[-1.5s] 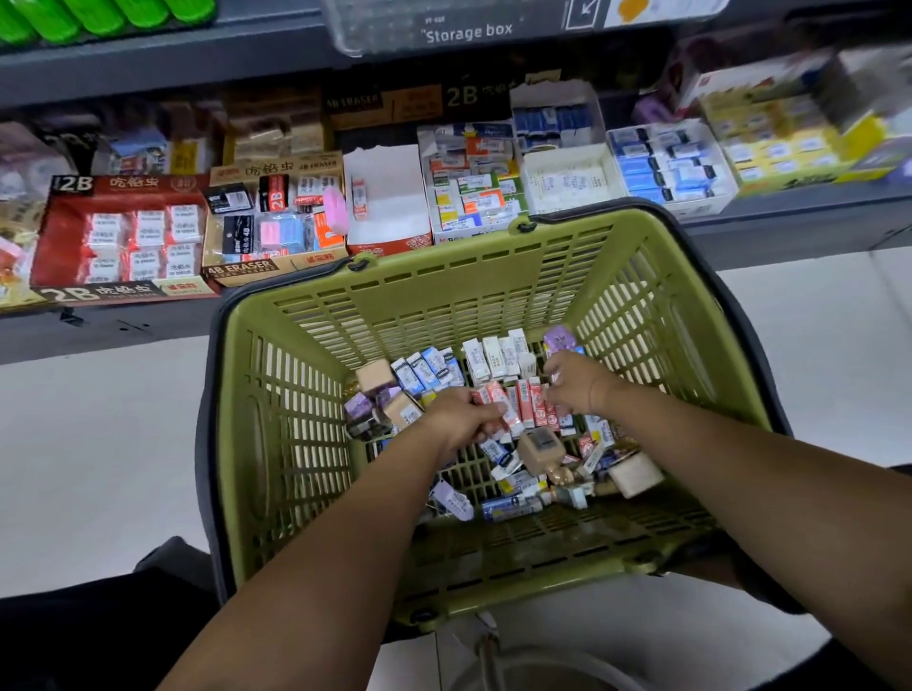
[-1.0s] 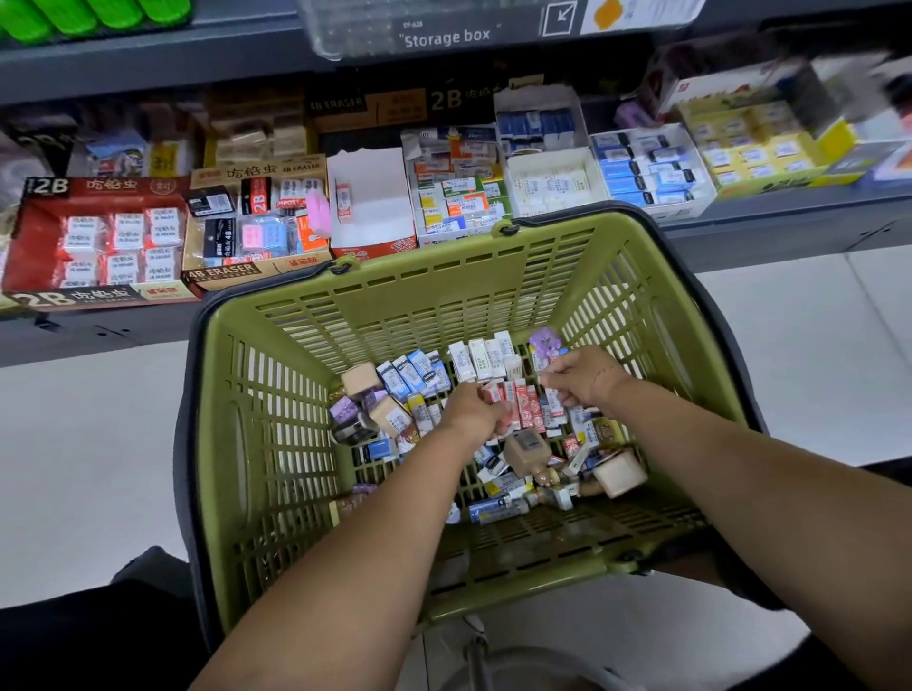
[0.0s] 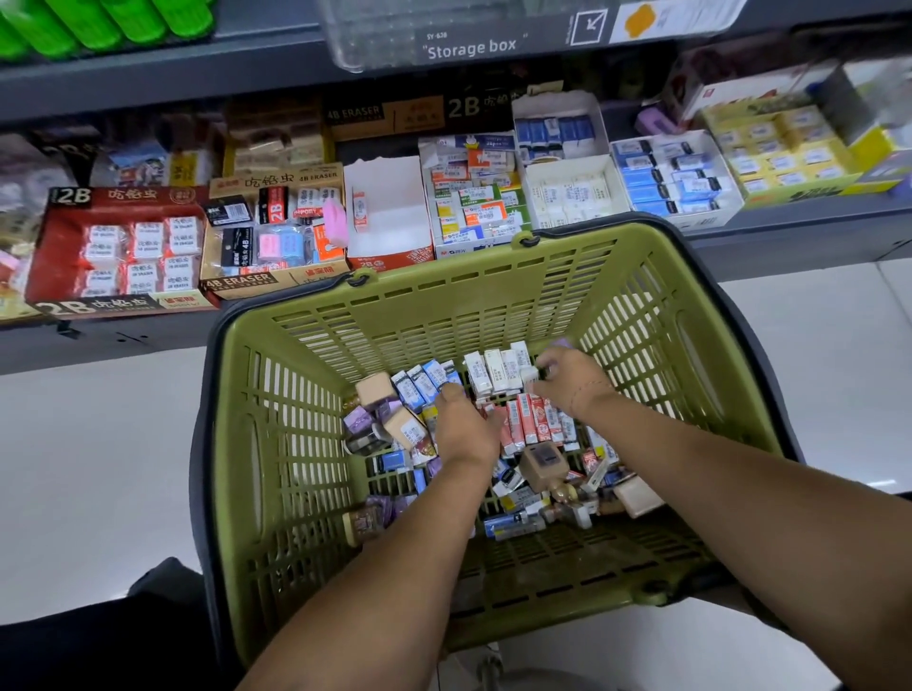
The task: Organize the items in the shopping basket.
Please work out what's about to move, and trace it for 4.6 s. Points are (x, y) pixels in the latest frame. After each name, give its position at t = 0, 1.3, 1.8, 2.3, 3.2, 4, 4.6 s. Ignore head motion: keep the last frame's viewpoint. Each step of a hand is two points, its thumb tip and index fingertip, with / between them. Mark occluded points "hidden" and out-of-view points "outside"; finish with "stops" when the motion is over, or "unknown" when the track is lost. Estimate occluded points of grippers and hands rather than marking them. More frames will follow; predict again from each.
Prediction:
tan bottle-shaped sharpener: (405, 427) (405, 427) (405, 427) (405, 424) (367, 506) stops
yellow-tipped white eraser: hidden (554, 369) (550, 362) (543, 363) (440, 434) stops
left hand: (502, 407)/(460, 389) (492, 383)/(461, 367) (497, 382)/(466, 368) (420, 428)/(395, 394) (410, 482)/(388, 476) (411, 439)/(386, 440) (421, 461)/(400, 442)
right hand: (528, 381)/(538, 366) (553, 362)/(556, 351) (552, 371)/(559, 386) (546, 371)/(563, 381) (444, 425)/(468, 433) (464, 448)/(471, 454) (471, 427)/(475, 428)

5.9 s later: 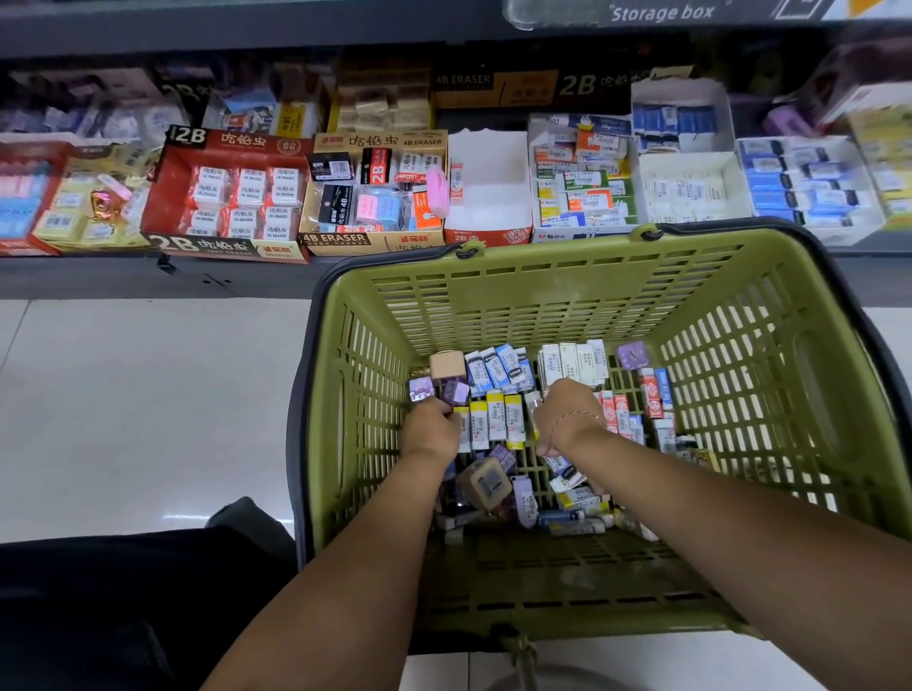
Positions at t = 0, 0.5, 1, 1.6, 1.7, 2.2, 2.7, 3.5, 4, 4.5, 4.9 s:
tan bottle-shaped sharpener: (486, 483) (486, 483) (486, 483) (486, 483) (499, 497) (459, 502) (432, 446) (418, 501) (443, 478) stops
white eraser: hidden hidden hidden hidden hidden hidden hidden (494, 502) (516, 446) (552, 363) (550, 362)
yellow-tipped white eraser: hidden hidden hidden hidden hidden hidden (455, 519) (494, 465) (535, 439) (637, 350) (618, 345)
left hand: (454, 408)/(447, 407) (462, 418)/(455, 423) (465, 437)/(466, 422) (485, 433)/(463, 410) (501, 466)/(488, 430) (460, 483)/(448, 464) (440, 438)/(423, 401) (428, 493)/(431, 465) (521, 419)/(519, 413) (552, 355)/(545, 363) (548, 374)/(534, 369)

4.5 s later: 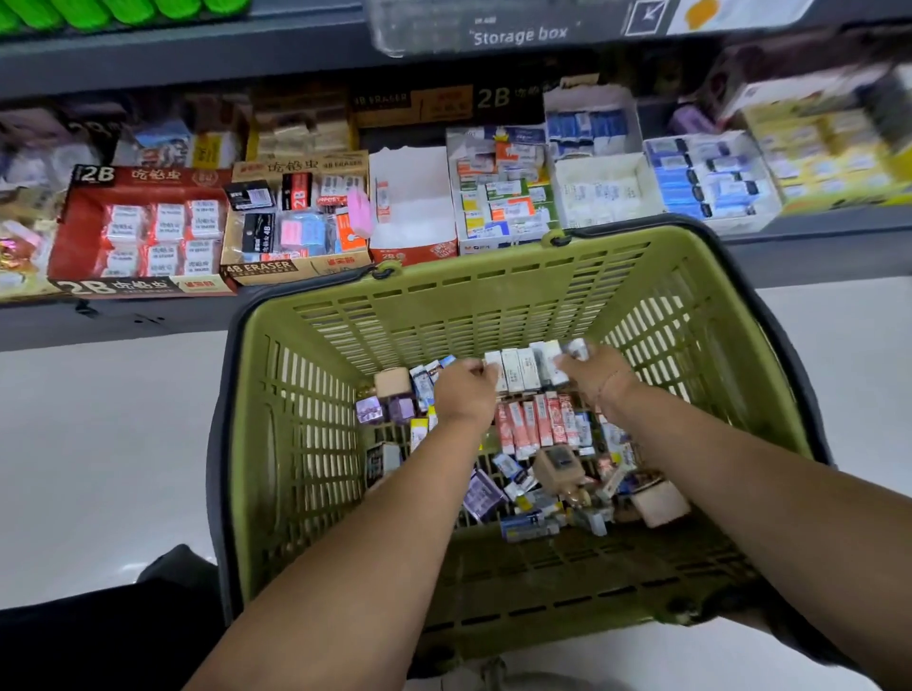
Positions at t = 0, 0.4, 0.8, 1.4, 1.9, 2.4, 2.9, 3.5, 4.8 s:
yellow-tipped white eraser: (577, 349) (562, 346) (565, 364) (462, 426) (453, 429) (473, 426) stops
left hand: (494, 363)/(489, 371) (493, 381)/(481, 377) (483, 388)/(481, 386) (418, 441)/(415, 433) (421, 432)/(408, 421) (503, 506)/(499, 474) (487, 507)/(481, 485) (411, 416)/(378, 372) (399, 468)/(372, 439)
right hand: (551, 353)/(560, 354) (543, 356)/(561, 353) (561, 352)/(565, 366) (461, 417)/(468, 414) (437, 418)/(452, 423) (546, 471)/(548, 465) (545, 494)/(566, 466) (478, 545)/(463, 502) (397, 445)/(375, 448)

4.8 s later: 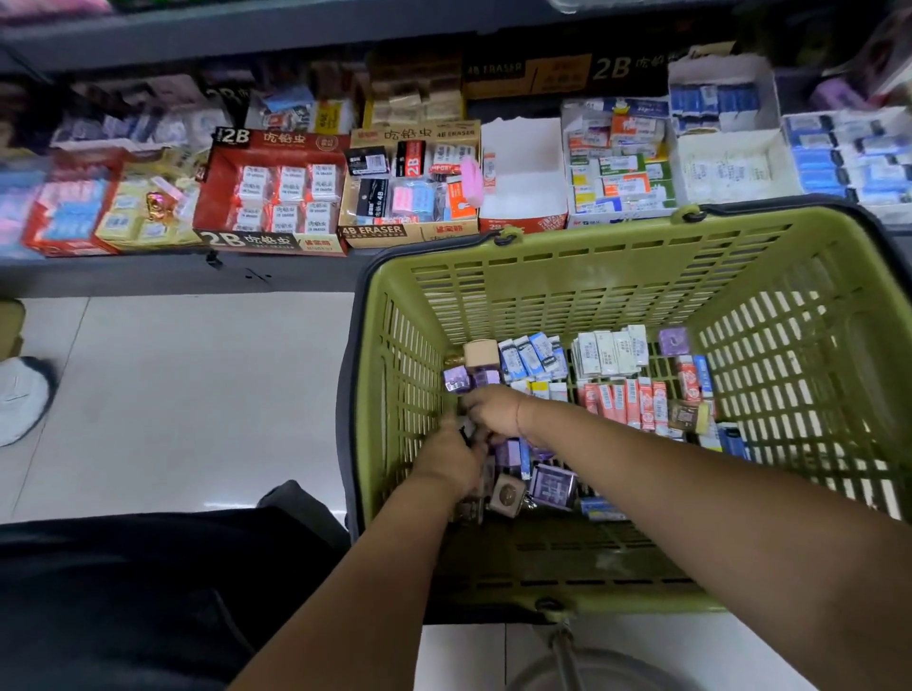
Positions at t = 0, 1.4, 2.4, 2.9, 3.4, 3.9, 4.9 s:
blue and white eraser: hidden hidden hidden (562, 365) (570, 347) (553, 358) (553, 357)
left hand: (485, 437)/(457, 407) (478, 385)/(470, 436) (478, 363)/(470, 408) (493, 372)/(489, 403) (514, 362)/(508, 375) (518, 360)/(512, 368) (522, 385)/(505, 377)
right hand: (481, 416)/(458, 417) (480, 442)/(484, 452) (509, 462)/(494, 464) (584, 354)/(577, 345) (582, 320)/(575, 320) (575, 341)/(563, 340) (586, 343)/(592, 335)

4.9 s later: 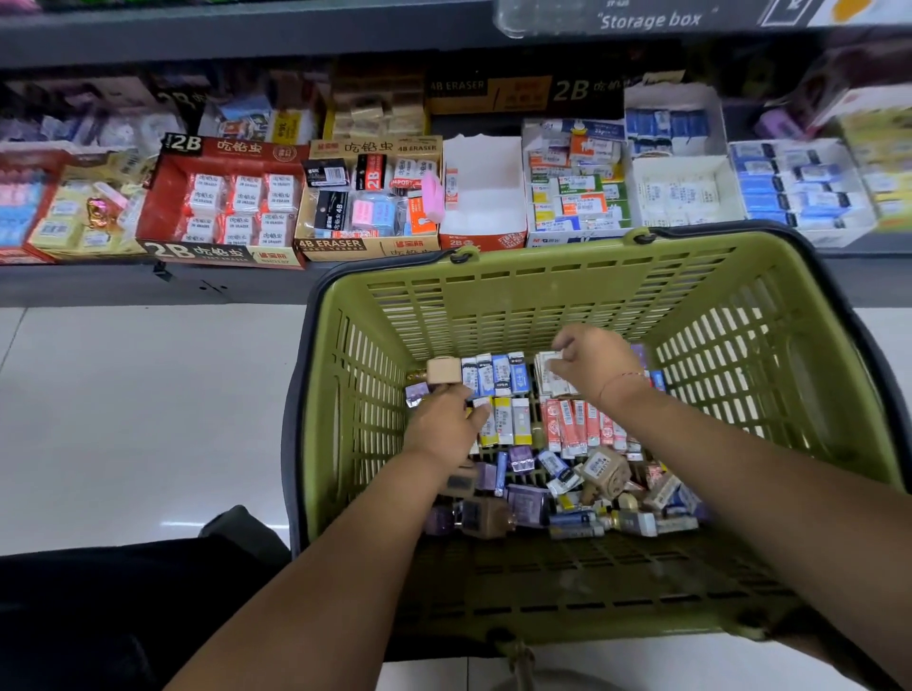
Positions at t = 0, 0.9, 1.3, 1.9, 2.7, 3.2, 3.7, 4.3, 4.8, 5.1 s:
yellow-tipped white eraser: hidden hidden hidden hidden hidden hidden (587, 473) (595, 424) (512, 417) (496, 422)
yellow-tipped white eraser: hidden hidden hidden hidden hidden hidden hidden (525, 451) (450, 429) (455, 437)
left hand: (487, 401)/(470, 392) (562, 387)/(537, 348) (558, 413)/(537, 400) (512, 515)/(483, 512) (521, 510)/(479, 515) (531, 481)/(496, 498) (550, 387)/(587, 423) (526, 405)/(536, 415) (441, 398)/(455, 405) (454, 396)/(454, 409)
right hand: (551, 359)/(556, 350) (577, 384)/(593, 338) (575, 414)/(584, 393) (563, 533)/(571, 491) (550, 538)/(568, 518) (548, 541)/(583, 525) (556, 388)/(543, 434) (589, 432)/(581, 409) (514, 404)/(522, 404) (504, 410)/(508, 413)

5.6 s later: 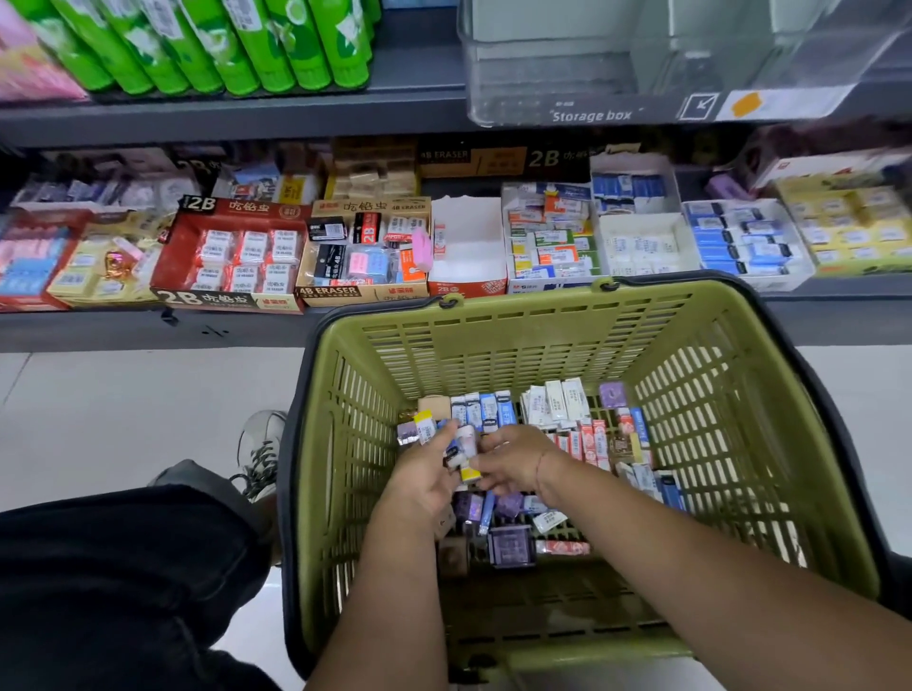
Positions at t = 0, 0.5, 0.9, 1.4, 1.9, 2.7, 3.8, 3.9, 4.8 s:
yellow-tipped white eraser: (466, 462) (511, 455) (496, 456) stops
yellow-tipped white eraser: (425, 426) (410, 442) (421, 441) (481, 443) (513, 453) stops
blue and white eraser: (452, 454) (441, 468) (450, 462) (497, 479) (496, 453) (495, 414) (490, 408) stops
left hand: (456, 426)/(466, 428) (440, 443)/(442, 452) (450, 443)/(457, 450) (506, 457)/(502, 461) (453, 446)/(454, 454) (474, 416)/(473, 430) (468, 474)/(454, 481) (480, 490)/(459, 500) (462, 507)/(447, 514)
right hand: (467, 466)/(474, 455) (517, 459)/(524, 461) (503, 458)/(518, 468) (475, 440)/(484, 439) (518, 444)/(527, 454) (501, 428)/(507, 423) (499, 521)/(495, 484) (493, 530)/(491, 486) (481, 550)/(480, 523)

